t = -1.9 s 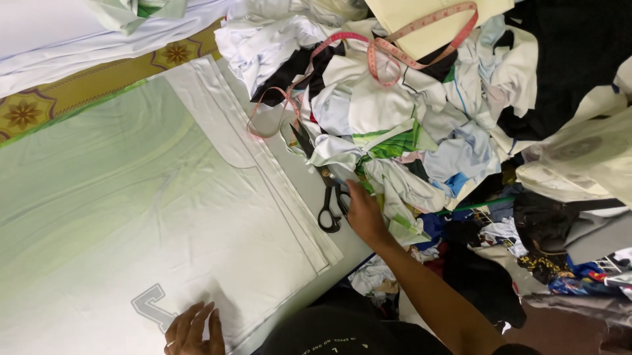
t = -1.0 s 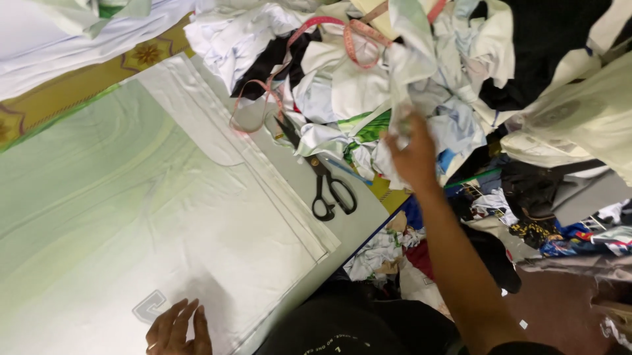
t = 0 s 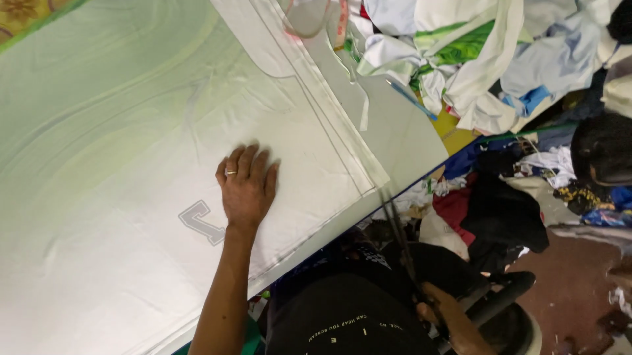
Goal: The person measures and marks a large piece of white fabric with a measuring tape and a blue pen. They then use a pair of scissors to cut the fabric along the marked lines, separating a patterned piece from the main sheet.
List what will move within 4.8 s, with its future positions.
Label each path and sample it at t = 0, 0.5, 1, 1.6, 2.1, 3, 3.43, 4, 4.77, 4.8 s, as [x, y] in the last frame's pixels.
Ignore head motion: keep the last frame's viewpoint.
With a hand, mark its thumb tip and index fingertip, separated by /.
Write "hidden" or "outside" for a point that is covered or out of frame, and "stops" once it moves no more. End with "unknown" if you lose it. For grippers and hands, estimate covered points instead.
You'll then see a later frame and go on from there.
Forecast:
black tailor's scissors: [405, 251] [355, 243] [353, 238] [344, 211] [335, 192] [322, 168] [323, 167] [346, 119] [335, 113] [334, 113]
left hand: [274, 162]/[266, 151] [274, 161]/[265, 151] [273, 161]/[263, 152] [272, 160]/[262, 151] [273, 161]/[262, 149] [271, 159]/[261, 148] [275, 157]/[262, 150] [299, 152]/[281, 138] stops
right hand: [418, 299]/[414, 302] [353, 285]/[357, 266] [354, 278]/[363, 272] [345, 250]/[357, 248] [336, 227]/[350, 231] [322, 199]/[342, 209] [326, 193]/[339, 205] [373, 141]/[383, 135] [366, 132]/[380, 117] [365, 134]/[379, 118]

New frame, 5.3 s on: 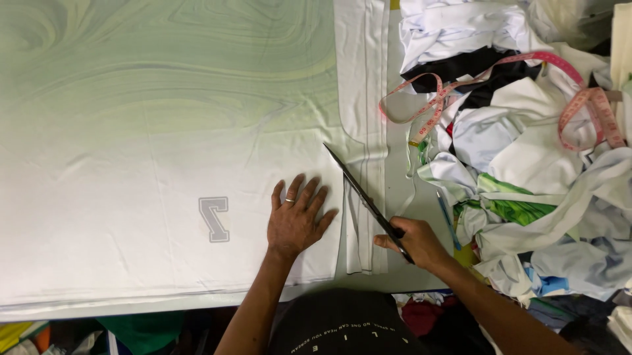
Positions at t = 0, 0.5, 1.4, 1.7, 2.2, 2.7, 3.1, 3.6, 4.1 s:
black tailor's scissors: [368, 202] [344, 195] [325, 154] [319, 128] [314, 101] [310, 79] [307, 62] [307, 42] [346, 82]
right hand: [374, 236]/[394, 239] [336, 229]/[356, 242] [309, 181]/[330, 198] [305, 154]/[325, 173] [298, 126]/[321, 147] [294, 101]/[320, 124] [293, 80]/[309, 106] [288, 60]/[311, 86] [339, 123]/[358, 122]

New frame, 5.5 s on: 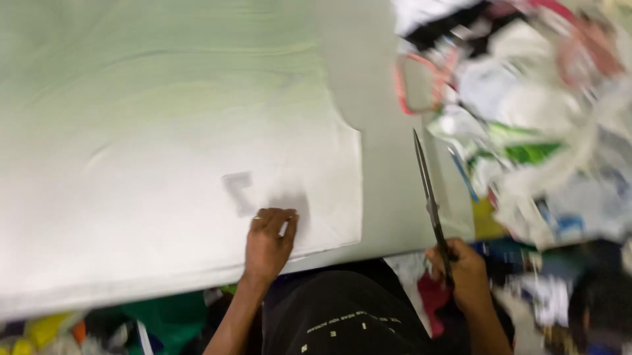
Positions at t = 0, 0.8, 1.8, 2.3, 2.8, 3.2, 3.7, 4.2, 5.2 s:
black tailor's scissors: [433, 207] [442, 223] [410, 231] [440, 224] [438, 225] [438, 224] [426, 229] [414, 233] [409, 229]
large green and white fabric printed with a 7: [183, 113] [183, 113] [222, 155] [223, 153] stops
left hand: [294, 216]/[295, 212] [351, 251]/[359, 252] [356, 245]/[363, 247] [362, 249]/[357, 246] [358, 245]/[354, 246] [354, 245]/[350, 245] [354, 254]/[360, 255] [354, 246]/[360, 247] [353, 245]/[361, 248]
right hand: [431, 252]/[436, 255] [495, 239]/[493, 234] [450, 252]/[457, 226] [484, 233]/[489, 226] [488, 230]/[484, 229] [487, 231]/[481, 229] [467, 244]/[469, 233] [455, 251]/[459, 234] [447, 249]/[458, 224]

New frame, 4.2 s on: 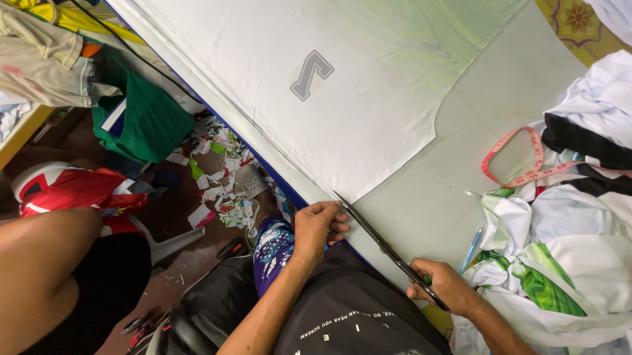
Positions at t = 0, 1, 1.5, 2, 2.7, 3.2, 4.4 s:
black tailor's scissors: [386, 248] [384, 245] [374, 233] [361, 220] [346, 205] [343, 204] [318, 173]
large green and white fabric printed with a 7: [326, 44] [326, 43] [327, 37] [329, 24] [326, 27] [326, 29] [324, 5]
left hand: [340, 202]/[342, 209] [339, 202]/[342, 209] [340, 206]/[343, 208] [340, 206]/[341, 210] [340, 209]/[341, 212] [339, 210]/[339, 213] [303, 177]/[303, 174]
right hand: [403, 289]/[416, 286] [394, 287]/[424, 280] [383, 274]/[413, 268] [371, 255]/[395, 256] [358, 239]/[378, 244] [351, 239]/[373, 243] [325, 208]/[344, 213]

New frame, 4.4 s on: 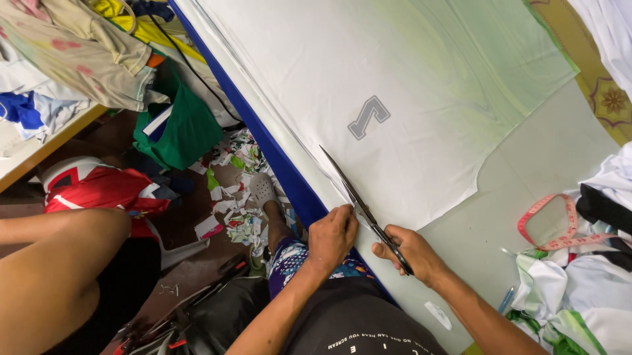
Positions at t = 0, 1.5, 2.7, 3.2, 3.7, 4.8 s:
black tailor's scissors: [364, 211] [342, 167] [319, 132] [308, 121] [297, 107] [263, 70]
left hand: [352, 214]/[352, 211] [330, 179]/[326, 158] [296, 131]/[293, 115] [296, 130]/[291, 115] [295, 129]/[291, 116] [258, 90]/[251, 70]
right hand: [369, 247]/[385, 254] [349, 201]/[368, 206] [324, 163]/[345, 171] [312, 153]/[332, 160] [302, 137]/[321, 145] [264, 88]/[289, 103]

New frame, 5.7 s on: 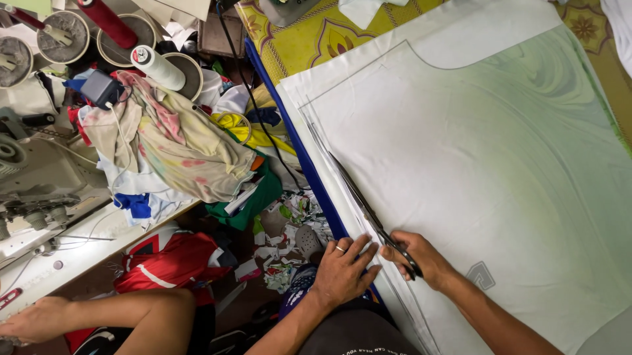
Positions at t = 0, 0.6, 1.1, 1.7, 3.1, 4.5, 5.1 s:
black tailor's scissors: [373, 219] [368, 207] [364, 198] [358, 188] [388, 318] [305, 177] [317, 141]
left hand: [381, 265]/[376, 245] [382, 265]/[376, 244] [382, 265]/[377, 244] [381, 268]/[378, 251] [339, 198]/[340, 189] [318, 77]/[311, 65] [319, 76]/[311, 64]
right hand: [377, 247]/[389, 255] [374, 233]/[386, 244] [370, 224]/[394, 232] [361, 218]/[381, 224] outside [278, 197]/[277, 215] [292, 153]/[294, 181]

